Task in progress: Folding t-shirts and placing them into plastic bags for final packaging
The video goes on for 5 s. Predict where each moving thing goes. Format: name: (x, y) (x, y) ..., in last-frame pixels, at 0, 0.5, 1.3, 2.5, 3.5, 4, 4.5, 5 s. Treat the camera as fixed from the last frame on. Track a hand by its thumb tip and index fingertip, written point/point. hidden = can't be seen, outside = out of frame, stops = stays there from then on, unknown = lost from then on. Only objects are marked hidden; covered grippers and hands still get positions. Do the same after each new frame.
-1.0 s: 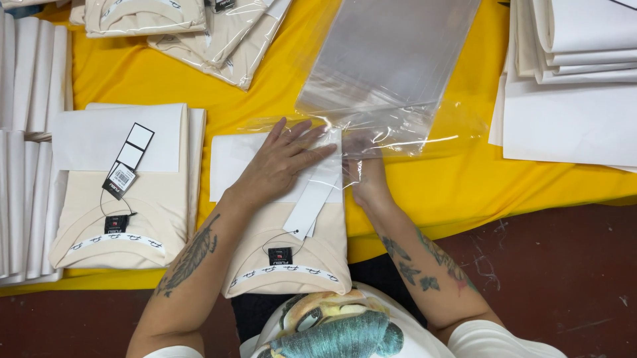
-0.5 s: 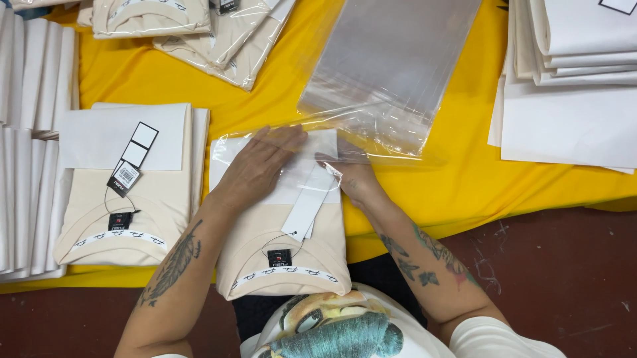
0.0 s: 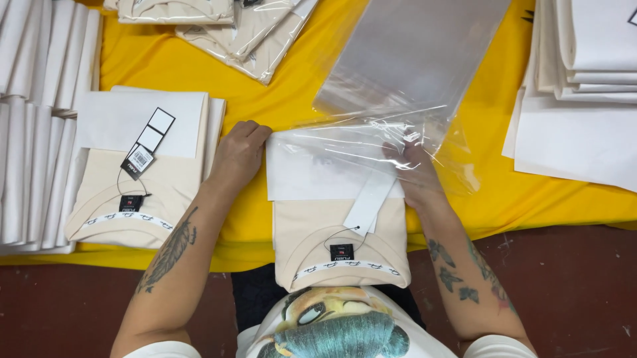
folded cream t-shirt with white paper and tag: (336, 207) (332, 207) (331, 206) (336, 204) (339, 205) (348, 164) stops
clear plastic bag: (370, 152) (351, 163) (335, 162) (334, 187) (337, 180) (353, 136) stops
left hand: (262, 135)/(269, 133) (250, 159)/(253, 161) (271, 188)/(272, 187) (288, 241)/(299, 217) (287, 186)/(264, 149) (283, 124)/(275, 99) (360, 192)/(356, 183) (327, 172)/(328, 163)
right hand: (385, 145)/(395, 140) (387, 146)/(390, 139) (363, 159)/(388, 129) (411, 220)/(408, 204) (398, 229)/(399, 226) (392, 188)/(399, 193) (398, 187)/(399, 191) (374, 196)/(374, 197)

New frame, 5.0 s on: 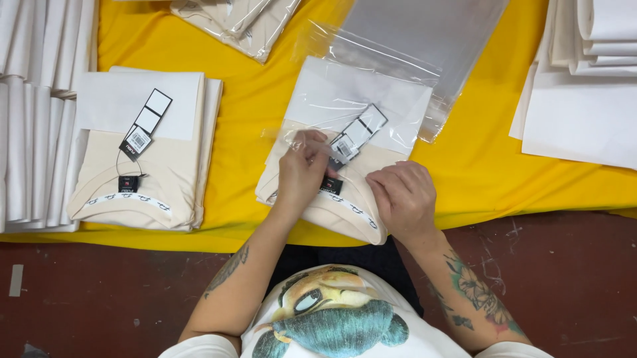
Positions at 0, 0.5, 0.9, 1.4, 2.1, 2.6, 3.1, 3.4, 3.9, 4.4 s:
left hand: (323, 152)/(323, 144) (299, 216)/(299, 202) (325, 226)/(338, 226) (326, 219)/(327, 218) (324, 262)/(324, 259) (304, 241)/(316, 231) (195, 65)/(187, 51) (196, 69)/(194, 67) (196, 69)/(190, 64) (194, 67)/(189, 64)
right hand: (369, 177)/(369, 179) (369, 198)/(374, 196) (362, 196)/(366, 194) (363, 193)/(366, 192) (367, 184)/(372, 185) (338, 202)/(339, 199) (336, 195)/(337, 192) (442, 69)/(435, 63) outside outside

